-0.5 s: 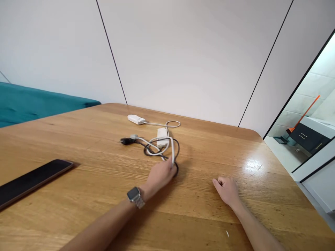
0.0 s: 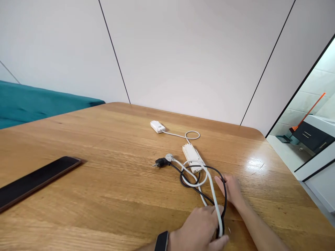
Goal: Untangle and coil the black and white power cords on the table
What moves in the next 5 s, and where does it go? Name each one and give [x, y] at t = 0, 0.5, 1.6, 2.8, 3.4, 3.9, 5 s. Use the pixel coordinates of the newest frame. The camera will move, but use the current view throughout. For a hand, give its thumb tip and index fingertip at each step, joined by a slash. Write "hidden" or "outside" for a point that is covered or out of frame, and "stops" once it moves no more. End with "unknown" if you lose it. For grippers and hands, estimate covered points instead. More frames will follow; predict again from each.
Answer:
power strip with black cord: [192, 157] [193, 159] [192, 157] [196, 156] [197, 154] [199, 154] [194, 157]
power strip with white cord: [158, 127] [162, 130] [162, 131] [164, 131] stops
left hand: [220, 238]/[222, 223] [159, 171]/[167, 151] [183, 159]/[183, 159] [190, 164]/[194, 171] [193, 164]/[197, 160] [196, 175]/[195, 168] [183, 161]/[183, 173]
right hand: [216, 176]/[222, 187] [210, 183]/[213, 187] unknown

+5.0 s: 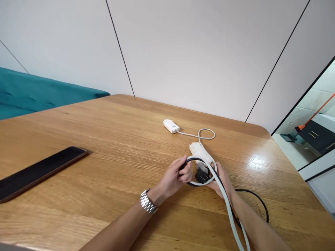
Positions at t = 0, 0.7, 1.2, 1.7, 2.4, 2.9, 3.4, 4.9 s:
power strip with black cord: [199, 152] [199, 150] [194, 153] [192, 150] [147, 135] [122, 135] [129, 136] [132, 137]
left hand: [189, 156]/[189, 168] [196, 154]/[188, 168] [193, 180]/[188, 197] [204, 172]/[211, 160] [168, 139]/[168, 134] [154, 134]/[149, 130] [190, 168]/[190, 160] [271, 206]/[272, 205]

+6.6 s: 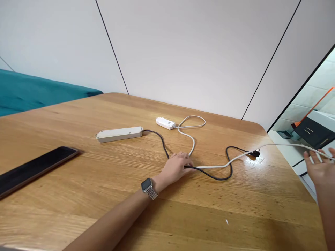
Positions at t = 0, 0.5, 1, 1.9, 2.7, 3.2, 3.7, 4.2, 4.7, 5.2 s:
power strip with black cord: [120, 134] [121, 135] [121, 135] [125, 133] [126, 141] [136, 148] [137, 147] [148, 159] [186, 159] [208, 158]
left hand: [194, 169]/[191, 168] [195, 180]/[182, 182] [178, 160]/[172, 166] [249, 154]/[247, 158] [122, 43]/[124, 51] [222, 130]/[217, 142] [195, 110]/[186, 131] [86, 90]/[83, 116] [99, 95]/[91, 121] [219, 129]/[207, 143]
right hand: outside/[326, 151] [311, 132]/[305, 125] [253, 149]/[260, 140] [272, 158]/[272, 157] [221, 146]/[222, 155] [211, 149]/[206, 139] [248, 136]/[246, 150] [181, 169]/[187, 177] [215, 136]/[221, 148] [219, 137]/[216, 148]

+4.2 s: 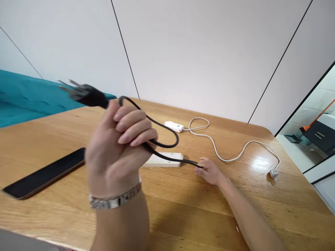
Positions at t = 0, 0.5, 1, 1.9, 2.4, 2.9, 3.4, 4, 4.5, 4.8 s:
power strip with black cord: [162, 160] [198, 162] [221, 162] [206, 167] [202, 182] [200, 179] [209, 171] [248, 195] [286, 198] [285, 181]
power strip with white cord: [174, 127] [174, 127] [174, 127] [174, 127] [174, 127] [174, 127] [174, 127] [175, 126] [161, 120] [150, 118]
left hand: [119, 99]/[117, 122] [128, 103]/[123, 126] [232, 134]/[219, 147] [174, 134]/[172, 140] [201, 155]/[194, 167] [192, 161]/[185, 171] [191, 155]/[188, 162] [226, 164]/[228, 158] [194, 140]/[193, 142] [181, 135]/[181, 133]
right hand: [192, 171]/[197, 179] [225, 140]/[230, 152] [231, 142]/[227, 152] [214, 173]/[208, 160] [215, 177]/[201, 170] [202, 179]/[199, 168] [188, 195]/[190, 191] [220, 229]/[225, 217] [271, 229]/[268, 222] [276, 209]/[272, 203]

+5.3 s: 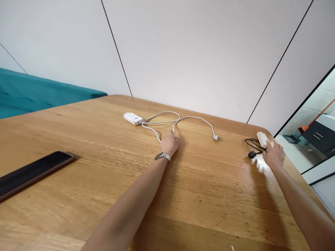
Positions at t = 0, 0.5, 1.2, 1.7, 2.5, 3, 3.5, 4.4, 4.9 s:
power strip with white cord: [133, 119] [131, 118] [129, 120] [129, 120] [106, 119] [122, 119] [119, 118] [122, 121] [134, 124]
left hand: [175, 137]/[173, 135] [180, 150]/[172, 160] [184, 155]/[171, 165] [183, 164]/[165, 165] [246, 158]/[243, 174] unknown
right hand: [264, 150]/[265, 142] [228, 155]/[230, 149] [242, 157]/[243, 152] [219, 145]/[221, 140] [261, 162]/[252, 126] [170, 207]/[184, 203] [239, 141]/[239, 147] [241, 146]/[217, 158] [186, 176]/[192, 178]

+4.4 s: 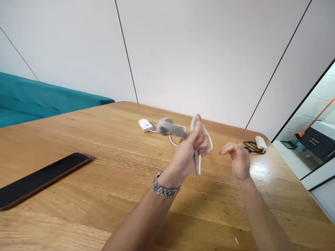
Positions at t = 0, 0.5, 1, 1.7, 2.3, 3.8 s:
power strip with white cord: [146, 125] [149, 128] [190, 152] [192, 155] [199, 162] [191, 152]
right hand: [241, 145]/[222, 156] [194, 174]/[198, 177] [232, 145]/[233, 152] [233, 139]/[234, 144] [241, 136]/[241, 139] [219, 147]/[212, 149]

